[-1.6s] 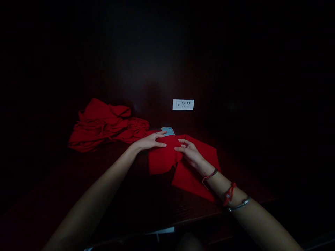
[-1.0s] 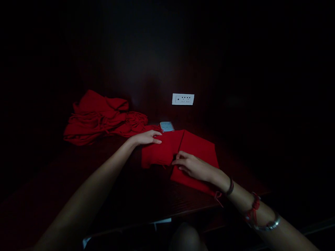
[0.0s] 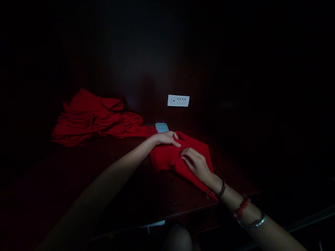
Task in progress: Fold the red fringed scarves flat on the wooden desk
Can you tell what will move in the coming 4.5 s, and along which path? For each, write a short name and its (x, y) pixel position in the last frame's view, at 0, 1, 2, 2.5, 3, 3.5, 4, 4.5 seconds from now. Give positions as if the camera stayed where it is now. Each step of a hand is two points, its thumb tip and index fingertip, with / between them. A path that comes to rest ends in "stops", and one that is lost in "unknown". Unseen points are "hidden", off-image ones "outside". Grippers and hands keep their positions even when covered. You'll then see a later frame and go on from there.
left hand: (181, 146)/(178, 142) (178, 151)/(184, 143) (171, 155)/(177, 145) (191, 144)/(184, 147) (177, 149)/(177, 148) (182, 149)/(177, 152) (177, 148)/(175, 149) (182, 143)/(180, 144)
right hand: (184, 158)/(180, 158) (185, 146)/(180, 147) (207, 155)/(203, 152) (190, 159)/(186, 157) (201, 160)/(195, 157) (189, 167)/(182, 161) (185, 154)/(188, 159) (197, 153)/(194, 153)

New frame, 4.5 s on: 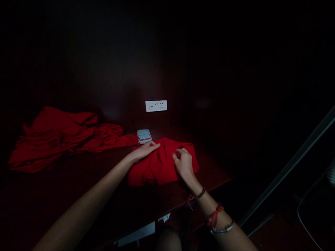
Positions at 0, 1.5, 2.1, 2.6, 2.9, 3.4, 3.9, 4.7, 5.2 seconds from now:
red fringed scarf: (161, 163) (172, 156) (167, 164) (166, 160) (167, 169) (166, 164) (155, 157) (157, 155) (159, 157)
left hand: (159, 147)/(158, 148) (156, 163)/(158, 154) (133, 158)/(136, 152) (131, 160)/(129, 148) (132, 162)/(137, 152) (141, 147)/(140, 140) (131, 158)/(128, 150) (129, 168)/(130, 151) (127, 169)/(130, 152)
right hand: (174, 153)/(172, 154) (188, 136)/(190, 140) (189, 164)/(187, 159) (184, 144)/(186, 144) (196, 163)/(194, 162) (177, 147)/(176, 142) (169, 153)/(171, 143) (157, 171)/(157, 159) (153, 171)/(147, 165)

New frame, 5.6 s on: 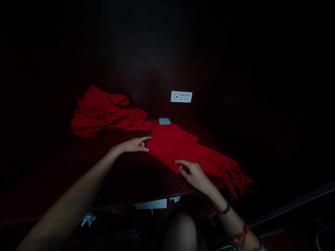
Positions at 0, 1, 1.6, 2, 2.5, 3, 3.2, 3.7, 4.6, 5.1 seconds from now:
left hand: (149, 149)/(152, 138) (179, 131)/(178, 129) (175, 128)/(174, 125) (176, 119)/(177, 111) (168, 123)/(168, 117) (165, 136)/(163, 129) (163, 133)/(161, 128) (200, 152)/(200, 147) (183, 152)/(189, 151) (153, 135)/(154, 134)
right hand: (181, 168)/(175, 160) (195, 148)/(200, 150) (196, 140)/(194, 133) (193, 145)/(189, 131) (197, 128)/(193, 129) (199, 145)/(194, 134) (198, 141)/(194, 135) (196, 137)/(193, 134) (192, 136)/(191, 137) (188, 163)/(189, 143)

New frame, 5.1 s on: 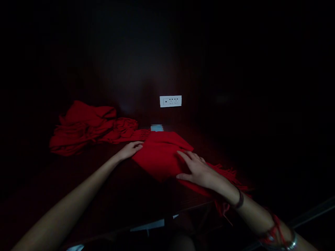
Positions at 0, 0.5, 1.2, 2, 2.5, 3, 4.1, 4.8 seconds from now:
red fringed scarf: (169, 158) (165, 158) (159, 157) (159, 154) (158, 152) (133, 152) (112, 157) (124, 168)
left hand: (142, 145)/(144, 144) (140, 148)/(142, 143) (132, 149)/(133, 149) (132, 144)/(136, 141) (142, 139)/(145, 139) unknown
right hand: (178, 175)/(178, 150) (170, 155)/(170, 143) (170, 144)/(166, 145) (174, 143)/(170, 142) (173, 146)/(169, 143) (173, 146)/(170, 144) (143, 164)/(141, 150) (198, 134)/(198, 132)

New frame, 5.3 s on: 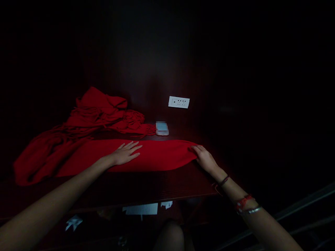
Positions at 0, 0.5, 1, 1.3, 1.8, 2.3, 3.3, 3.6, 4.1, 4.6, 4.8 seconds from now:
red fringed scarf: (120, 156) (120, 154) (127, 156) (125, 156) (121, 157) (122, 154) (123, 156) (124, 155) (123, 155) (129, 156) (132, 154)
left hand: (139, 154)/(141, 146) (138, 152)/(140, 146) (152, 149)/(152, 142) (157, 155)/(158, 146) (157, 154)/(157, 146) (164, 148)/(160, 140) (149, 148)/(146, 142) (157, 149)/(157, 143) (154, 147)/(154, 141) (130, 143)/(133, 140) (128, 141)/(132, 140)
right hand: (196, 154)/(190, 147) (214, 127)/(208, 120) unknown

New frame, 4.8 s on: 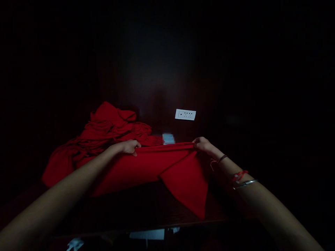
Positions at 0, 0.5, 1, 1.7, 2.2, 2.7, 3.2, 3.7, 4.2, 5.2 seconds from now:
red fringed scarf: (139, 169) (136, 171) (134, 170) (131, 170) (130, 169) (131, 168) (130, 170) (131, 168) (140, 174) (156, 164)
left hand: (135, 155)/(140, 153) (152, 153)/(152, 153) (164, 152)/(165, 151) (175, 151)/(177, 149) (182, 147)/(184, 147) (180, 146)/(181, 146) (177, 146)/(179, 145) (178, 173)/(174, 172) (140, 176)/(137, 174) (157, 148)/(158, 145)
right hand: (196, 147)/(191, 146) (181, 156)/(184, 152) (178, 160)/(170, 158) (186, 150)/(188, 149) (192, 152)/(189, 152) (194, 151)/(191, 151) (186, 150)/(190, 155) (191, 162)/(192, 155) (181, 167)/(183, 158) (199, 153)/(198, 152)

